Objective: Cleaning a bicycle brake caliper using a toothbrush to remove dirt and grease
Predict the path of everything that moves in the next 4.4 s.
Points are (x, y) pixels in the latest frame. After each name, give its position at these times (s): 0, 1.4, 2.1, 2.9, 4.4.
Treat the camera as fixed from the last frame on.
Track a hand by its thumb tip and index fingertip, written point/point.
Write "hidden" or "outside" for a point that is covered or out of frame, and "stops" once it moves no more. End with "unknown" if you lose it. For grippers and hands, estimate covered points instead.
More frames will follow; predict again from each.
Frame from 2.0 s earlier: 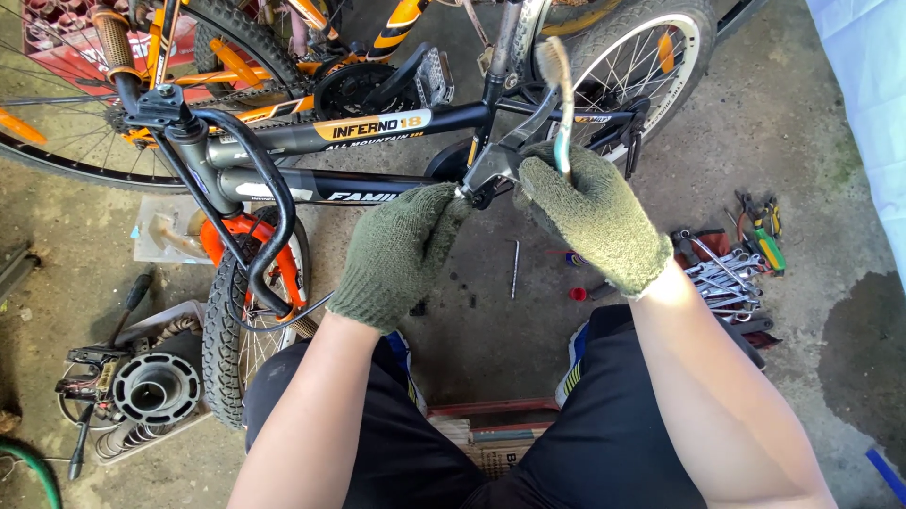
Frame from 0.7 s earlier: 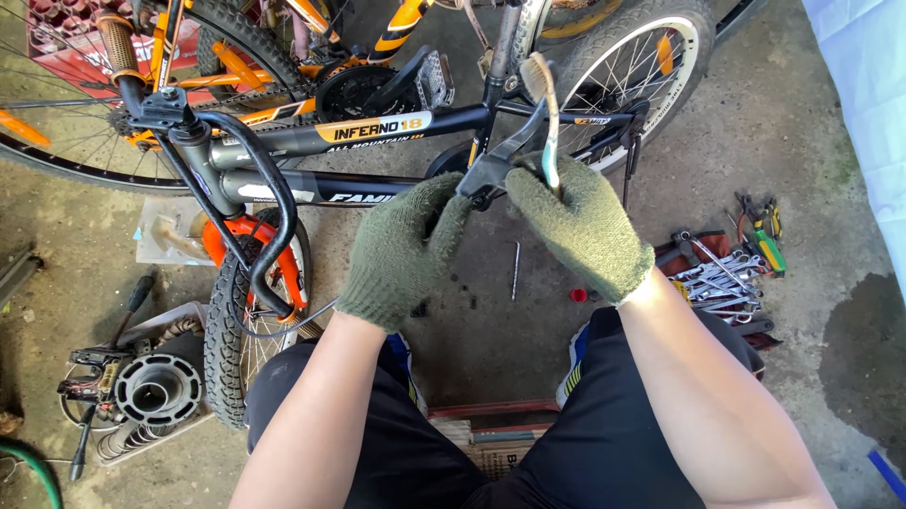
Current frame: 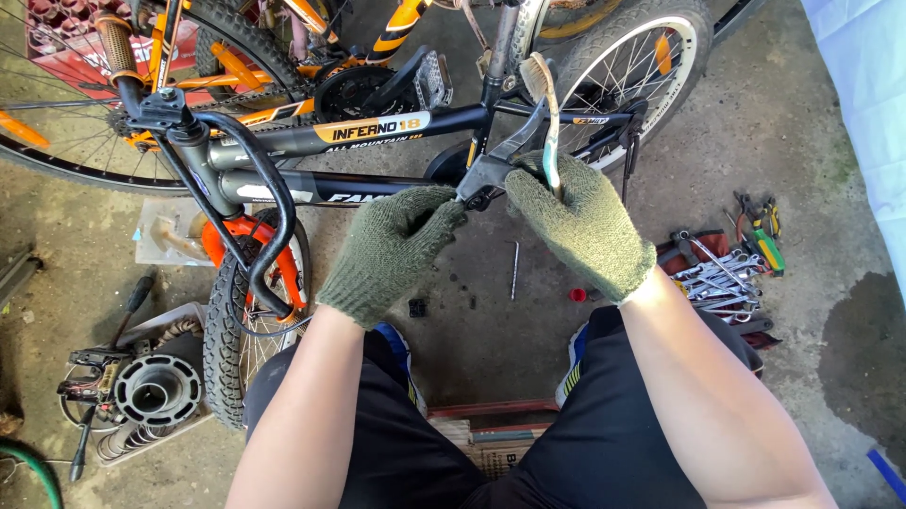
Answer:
worn white and teal toothbrush: (553, 122) (540, 165) (563, 179) (576, 192) (570, 209)
black bicycle brake lever: (501, 160) (508, 183) (521, 189) (528, 195) (533, 205)
left hand: (463, 192)/(458, 200) (476, 223)/(474, 199) (468, 228)/(470, 179) (464, 238)/(467, 168) (469, 250)/(479, 176)
right hand: (513, 181)/(514, 173) (498, 202)/(515, 182) (502, 196)/(505, 168) (514, 212)/(512, 187) (525, 210)/(519, 191)

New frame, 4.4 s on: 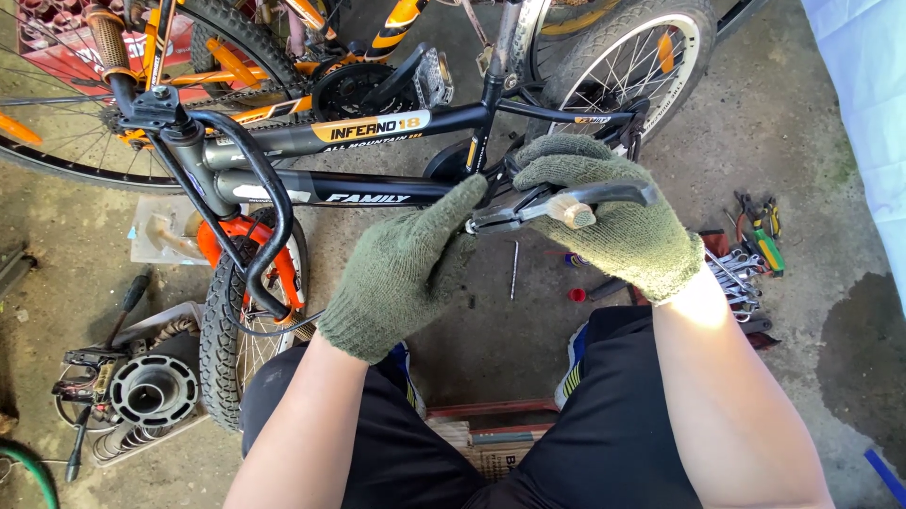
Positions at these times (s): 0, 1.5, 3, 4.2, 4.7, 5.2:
worn white and teal toothbrush: (573, 212) (565, 197) (535, 209) (545, 200) (539, 201) (535, 213)
black bicycle brake lever: (535, 208) (528, 198) (518, 197) (517, 193) (519, 197) (524, 203)
black brake cable: (310, 320) (320, 310) (320, 312) (314, 312) (306, 322) (295, 330)
left hand: (470, 252)/(481, 178) (458, 236)/(466, 204) (455, 225)/(464, 200) (463, 227)/(464, 185) (459, 228)/(465, 207) (461, 231)/(472, 225)
right hand: (527, 213)/(521, 193) (524, 201)/(517, 174) (510, 188)/(507, 189) (520, 187)/(512, 172) (516, 185)/(504, 185) (509, 205)/(503, 191)

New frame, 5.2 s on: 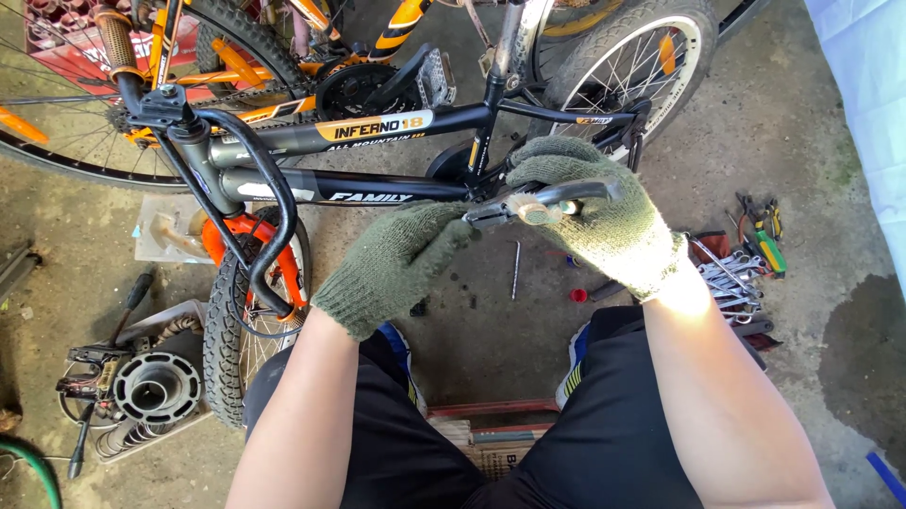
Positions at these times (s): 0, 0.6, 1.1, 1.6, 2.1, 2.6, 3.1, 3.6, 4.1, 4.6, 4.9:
left hand: (464, 230)/(475, 224) (461, 242)/(471, 216) (456, 238)/(475, 210) (461, 241)/(476, 209) (472, 231)/(475, 194) (454, 204)/(476, 194) (474, 229)/(477, 206) (469, 230)/(479, 205) (470, 227)/(474, 195) (478, 232)/(476, 206) (471, 221)/(468, 201)

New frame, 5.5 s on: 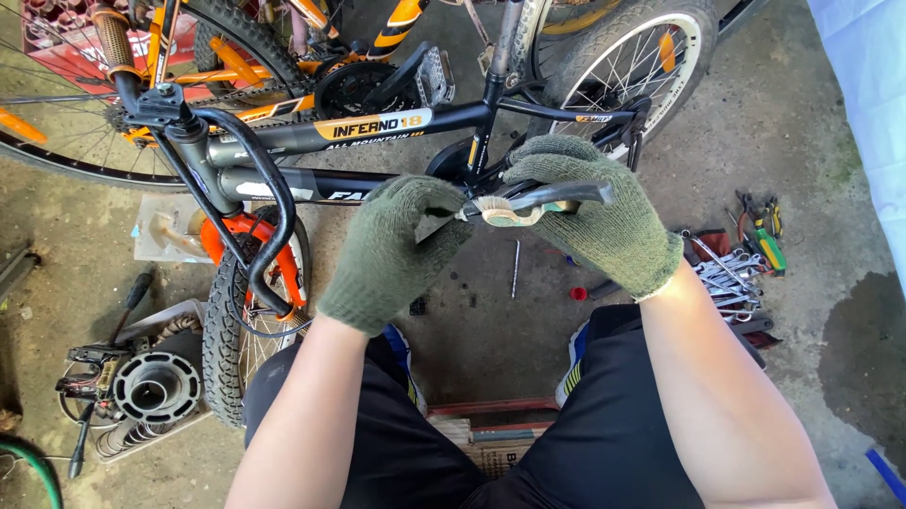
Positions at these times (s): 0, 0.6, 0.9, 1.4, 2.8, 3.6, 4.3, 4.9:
worn white and teal toothbrush: hidden hidden hidden hidden (525, 189) (526, 147) (532, 140) (537, 137)
black bicycle brake lever: (527, 199) (526, 197) (526, 201) (526, 192) (513, 183) (497, 165) stops
left hand: (466, 220)/(466, 188) (462, 213)/(468, 196) (462, 215)/(474, 204) (466, 227)/(467, 192) (469, 229)/(474, 204) (463, 208)/(460, 190) (457, 206)/(451, 155) (445, 198)/(430, 135)

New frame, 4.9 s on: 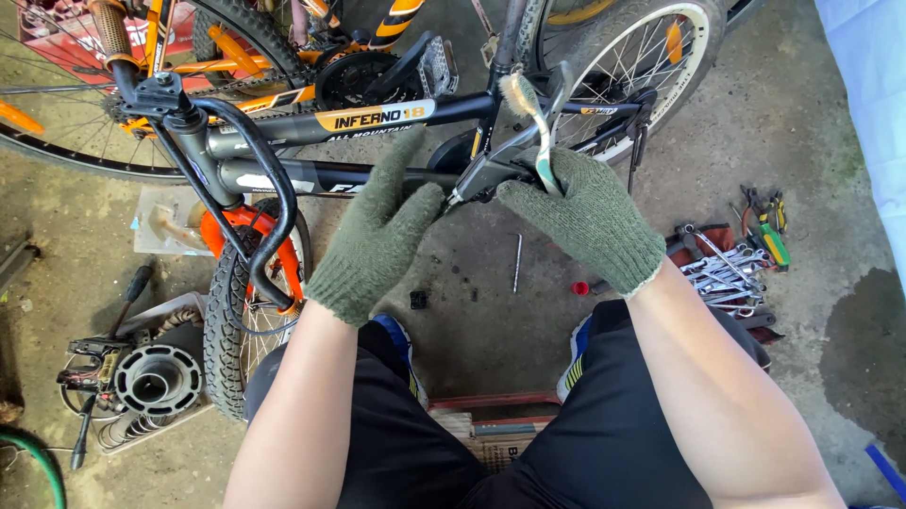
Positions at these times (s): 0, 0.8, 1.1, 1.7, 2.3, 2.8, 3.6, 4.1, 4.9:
black brake cable: (294, 322) (312, 311) (308, 315) (330, 291) (305, 321) (312, 317) (318, 308) (292, 316) (301, 319)
left hand: (448, 192)/(433, 128) (459, 193)/(458, 153) (465, 192)/(464, 164) (462, 198)/(458, 173) (462, 189)/(471, 185) (472, 190)/(474, 177) (477, 182)/(477, 166) (468, 193)/(472, 192) (470, 184)/(461, 143)

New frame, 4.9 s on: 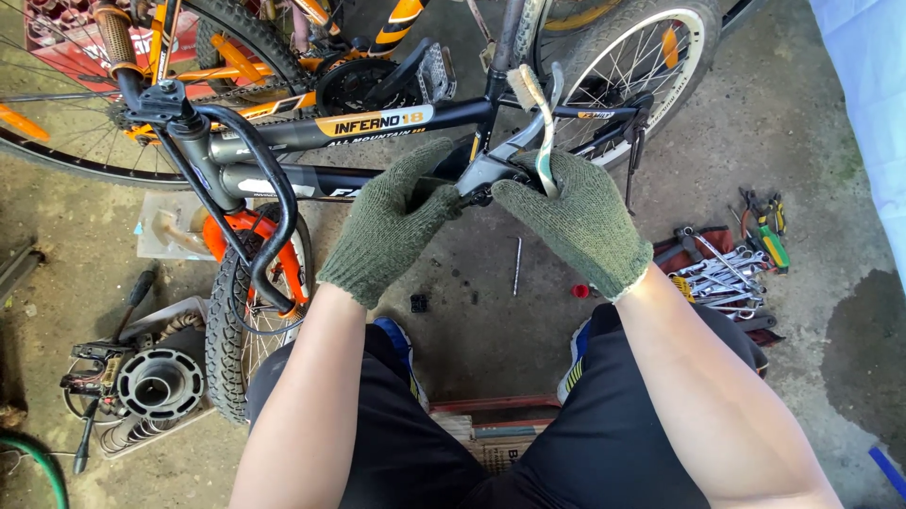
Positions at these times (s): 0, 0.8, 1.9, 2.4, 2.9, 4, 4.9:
black brake cable: (300, 320) (284, 331) (330, 293) (297, 324) (309, 317) (295, 332) (289, 332)
left hand: (466, 186)/(457, 147) (467, 202)/(468, 150) (478, 182)/(476, 149) (461, 204)/(467, 195) (467, 190)/(470, 177) (469, 203)/(479, 204) (467, 196)/(479, 190)
right hand: (501, 190)/(514, 170) (497, 195)/(508, 168) (503, 177)/(506, 180) (502, 187)/(512, 179) (480, 180)/(500, 184) (488, 191)/(510, 182) (492, 184)/(502, 180)

